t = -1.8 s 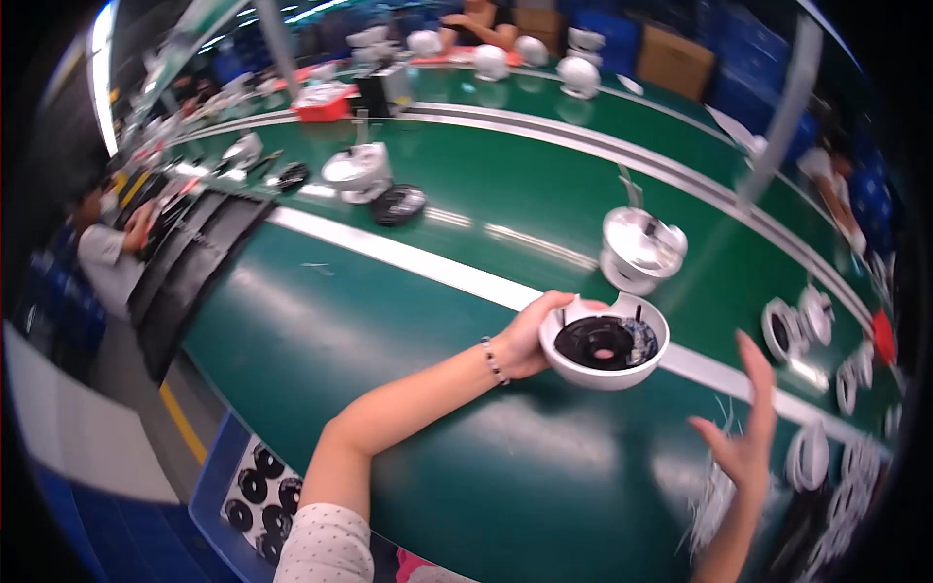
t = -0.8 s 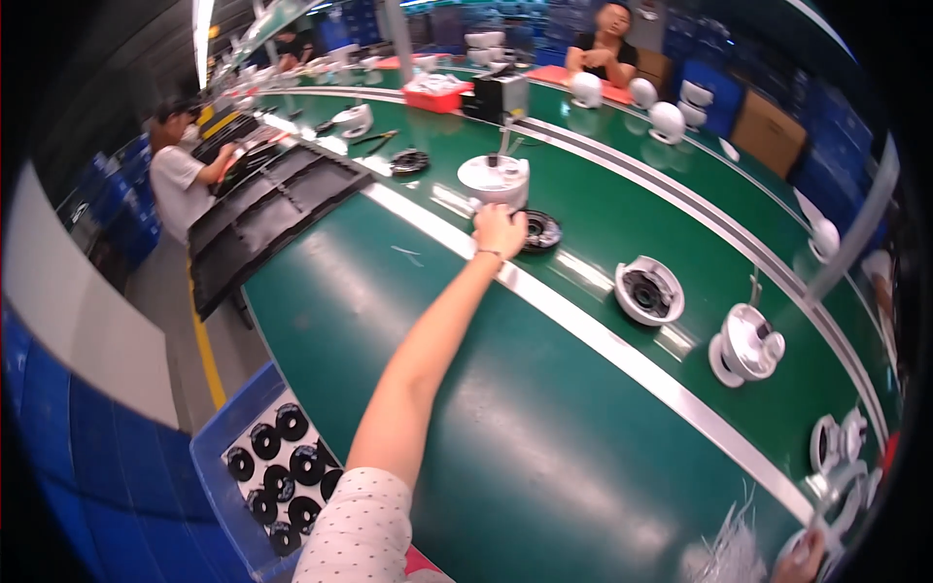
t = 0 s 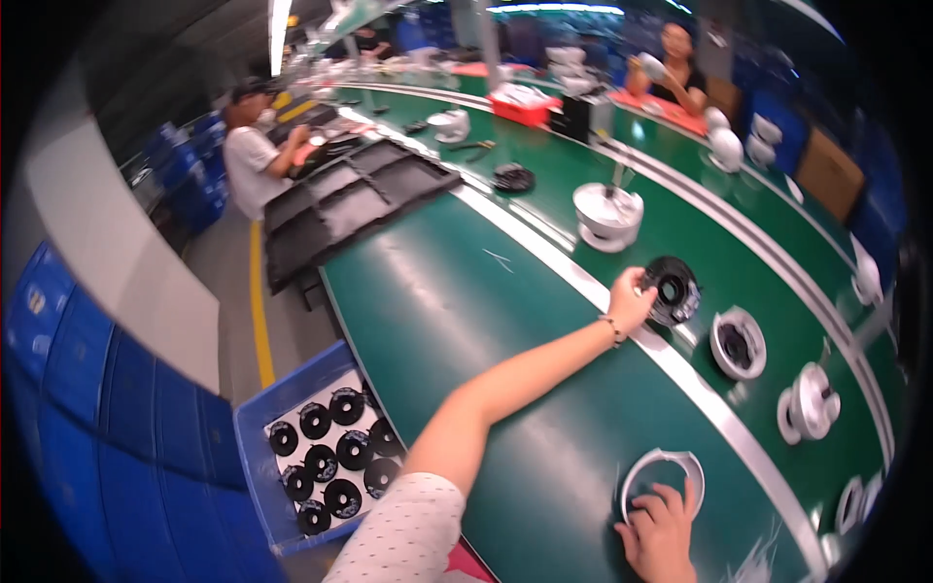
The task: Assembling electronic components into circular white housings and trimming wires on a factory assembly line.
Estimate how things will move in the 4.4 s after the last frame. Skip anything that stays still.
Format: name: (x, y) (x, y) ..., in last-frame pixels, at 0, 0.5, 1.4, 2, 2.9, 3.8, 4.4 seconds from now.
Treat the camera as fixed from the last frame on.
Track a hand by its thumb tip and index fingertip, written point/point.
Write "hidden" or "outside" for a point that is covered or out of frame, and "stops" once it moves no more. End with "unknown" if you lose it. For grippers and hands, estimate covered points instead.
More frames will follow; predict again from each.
black disc with circuit board: (669, 290) (679, 342) (631, 352) (603, 328) (568, 297) (554, 287) (667, 277)
white plastic ring housing: (662, 490) (664, 460) (647, 339) (608, 310) (563, 282) (550, 275) (668, 273)
left hand: (652, 288)/(646, 272) (655, 343)/(655, 318) (621, 313)/(655, 344) (596, 297)/(629, 321) (568, 264)/(608, 300) (559, 271)/(585, 296) (666, 253)/(669, 266)
right hand: (624, 528)/(636, 510) (622, 516)/(663, 439) (603, 375)/(688, 338) (570, 366)/(650, 308) (541, 341)/(610, 284) (519, 324)/(597, 283) (528, 376)/(571, 338)

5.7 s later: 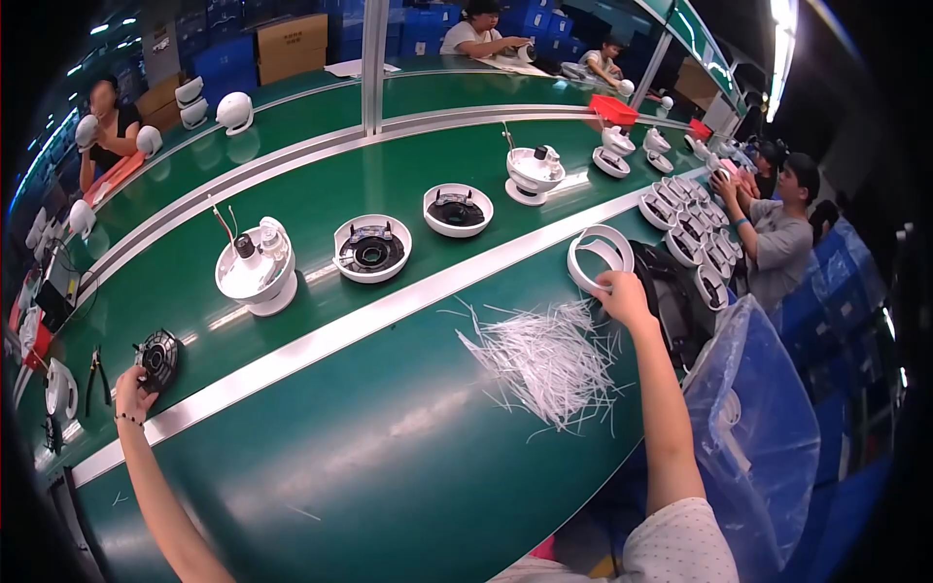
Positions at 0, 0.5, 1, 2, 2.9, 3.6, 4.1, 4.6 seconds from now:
black disc with circuit board: (156, 361) (179, 369) (230, 383) (223, 439) (197, 462) (179, 470) (178, 480) (172, 488)
white plastic ring housing: (604, 257) (588, 255) (293, 443) (203, 434) (174, 459) (167, 475) (169, 483) (166, 489)
left hand: (138, 368)/(139, 367) (166, 392)/(167, 372) (239, 403)/(222, 379) (215, 459)/(230, 411) (143, 441)/(184, 420) (130, 446)/(162, 431) (127, 462)/(155, 449) (135, 502)/(150, 462)
right hand: (596, 291)/(600, 281) (595, 273)/(601, 269) (352, 478)/(357, 471) (219, 453)/(234, 349) (186, 496)/(177, 393) (181, 522)/(128, 424) (181, 526)/(131, 432) (175, 541)/(113, 448)

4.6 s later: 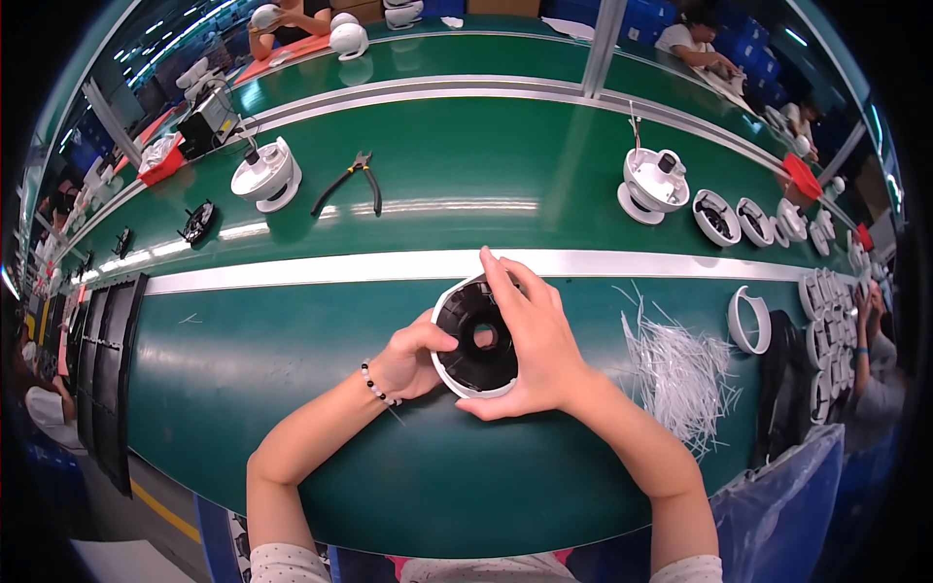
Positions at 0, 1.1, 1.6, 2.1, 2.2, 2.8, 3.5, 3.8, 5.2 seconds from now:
black disc with circuit board: (483, 337) (511, 189) (511, 189) (519, 182) (499, 184) (279, 325) (278, 279) (380, 212) hidden
white plastic ring housing: (480, 335) (513, 187) (513, 187) (523, 182) (497, 187) (277, 299) (268, 269) (373, 217) (342, 206)
black and yellow wire cutters: (353, 181) (353, 181) (366, 193) (235, 335) (227, 350) (149, 339) (149, 339) (149, 339) (208, 220)
left hand: (447, 338)/(491, 299) (405, 145)/(391, 132) (345, 195)/(339, 192) (209, 345)/(215, 339) (203, 361)/(209, 357) (263, 313)/(262, 261) (250, 298)/(275, 265) (208, 300)/(212, 266) (264, 230)/(272, 215)
right hand: (470, 399)/(483, 264) (623, 365)/(648, 323) (552, 355)/(564, 312) (529, 211)/(514, 186) (506, 219)/(504, 191) (321, 360)/(315, 294) (310, 279)/(327, 235) (404, 255)/(385, 220) (215, 270)/(261, 180)

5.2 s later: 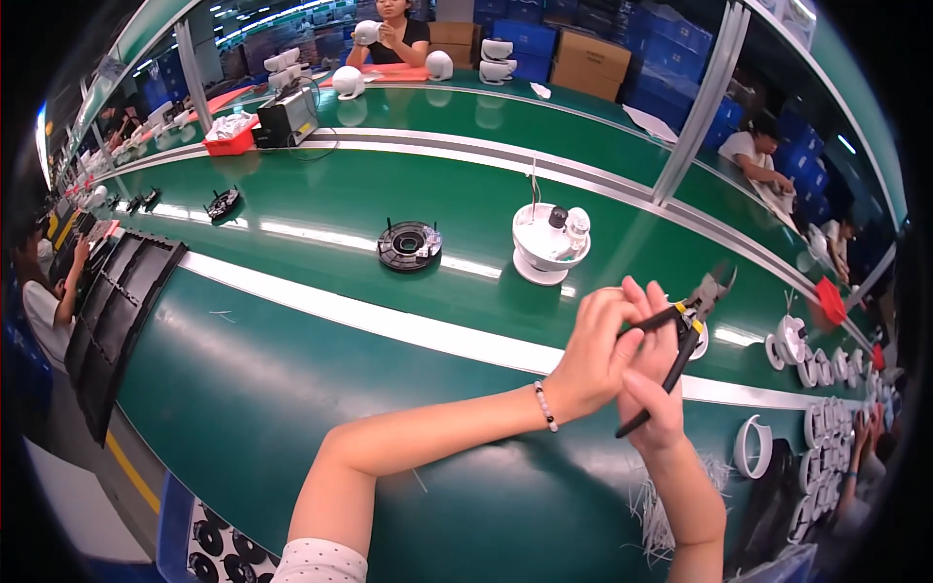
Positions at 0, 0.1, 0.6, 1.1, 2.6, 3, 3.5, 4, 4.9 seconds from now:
black and yellow wire cutters: (681, 329) (678, 319) (623, 197) (505, 466) (467, 510) stops
black disc with circuit board: (410, 245) (410, 245) (410, 245) (410, 245) (419, 324) (414, 323) (389, 327) (369, 330) (352, 323)
white plastic ring housing: (754, 447) (754, 447) (754, 447) (754, 447) (531, 372) (550, 338) (446, 332) (419, 337) (407, 337)
left hand: (637, 335)/(638, 318) (625, 324)/(640, 302) (524, 228)/(528, 226) (442, 221)/(431, 195) (416, 315)/(419, 296) (416, 317)/(418, 298) (371, 289)/(432, 306) (363, 286)/(413, 300) (350, 280)/(401, 295)
right hand: (629, 376)/(655, 283) (624, 345)/(648, 278) (648, 217)/(629, 174) (552, 469)/(528, 422) (499, 423)/(510, 388) (497, 362)/(563, 298) (393, 360)/(472, 294) (373, 378)/(430, 283) (368, 387)/(394, 275)

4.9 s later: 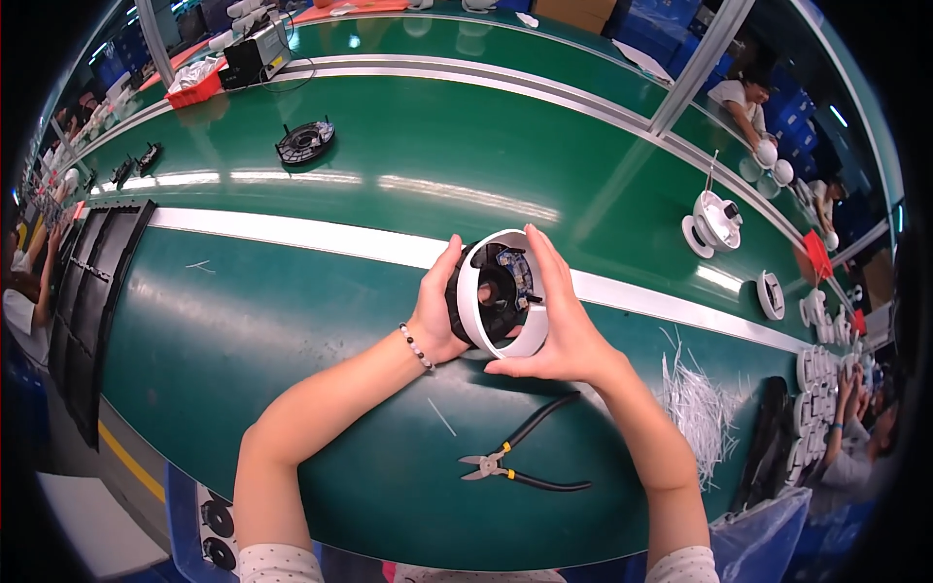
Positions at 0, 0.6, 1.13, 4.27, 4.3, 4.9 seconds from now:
black disc with circuit board: (488, 293) (458, 284) (398, 261) (498, 187) stops
white plastic ring housing: (504, 293) (449, 277) (385, 252) (500, 186) stops
black disc with circuit board: (306, 143) (306, 143) (306, 143) (290, 241) (288, 246) (322, 285)
white plastic ring housing: hidden hidden hidden (605, 312) (580, 299) (620, 326)
stack of white plastic rings: hidden hidden hidden (579, 310) (554, 296) (561, 319)
left hand: (454, 233)/(515, 248) (410, 220)/(499, 236) (381, 222)/(437, 224) (289, 272)/(288, 240) (297, 278)/(297, 245) (310, 288)/(316, 273)
right hand: (495, 364)/(533, 229) (455, 349)/(499, 214) (380, 314)/(473, 215) (679, 327)/(639, 308) (639, 298)/(598, 284) (597, 351)/(610, 314)

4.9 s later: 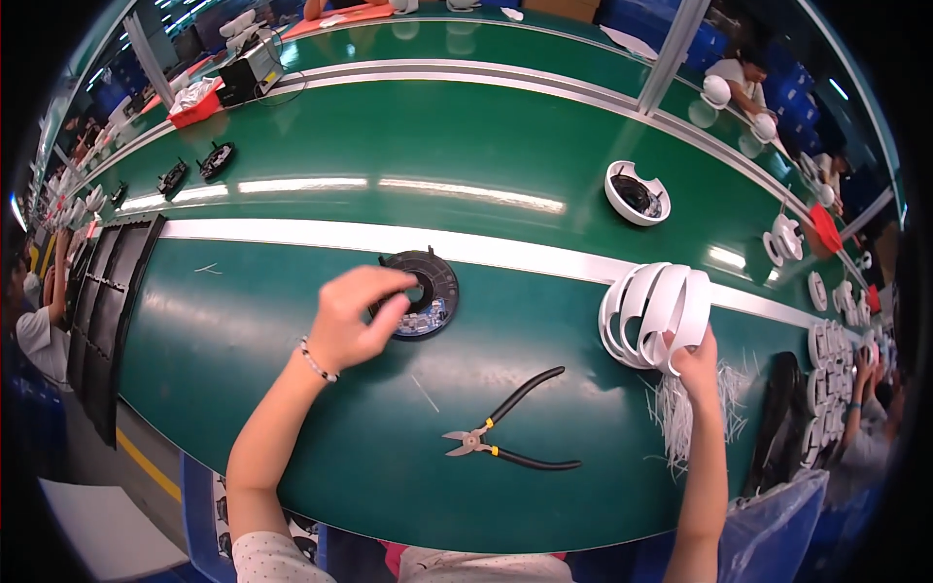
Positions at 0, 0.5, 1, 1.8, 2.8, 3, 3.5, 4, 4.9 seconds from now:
black disc with circuit board: (415, 294) (402, 302) (414, 248) (394, 238) (396, 275) (398, 271) (400, 261) (479, 224) (501, 181)
white plastic ring housing: (688, 318) (666, 313) (519, 343) (452, 233) (390, 272) (389, 266) (396, 259) (482, 219) (502, 178)
stack of white plastic rings: (643, 315) (607, 299) stops
white plastic ring housing: (663, 315) (636, 301) (636, 301) (636, 301) (636, 301) (636, 301) (636, 301) (636, 301) (497, 313)
black disc with circuit board: (217, 160) (217, 160) (217, 160) (217, 160) (217, 160) (217, 160) (217, 160) (217, 160) (324, 152)
left hand: (401, 299)/(408, 282) (386, 274)/(397, 245) (383, 245)/(384, 225) (391, 266)/(370, 224) (361, 243)/(418, 237) (341, 232)/(425, 231) (360, 237)/(425, 234) (432, 200)/(466, 196) (304, 151)/(280, 153)
right hand: (670, 342)/(677, 307) (650, 386)/(688, 259) (526, 409)/(519, 269) (433, 269)/(502, 192) (386, 333)/(447, 223) (388, 325)/(425, 207) (370, 300)/(440, 216) (501, 346)/(552, 269) (561, 377)/(537, 351)

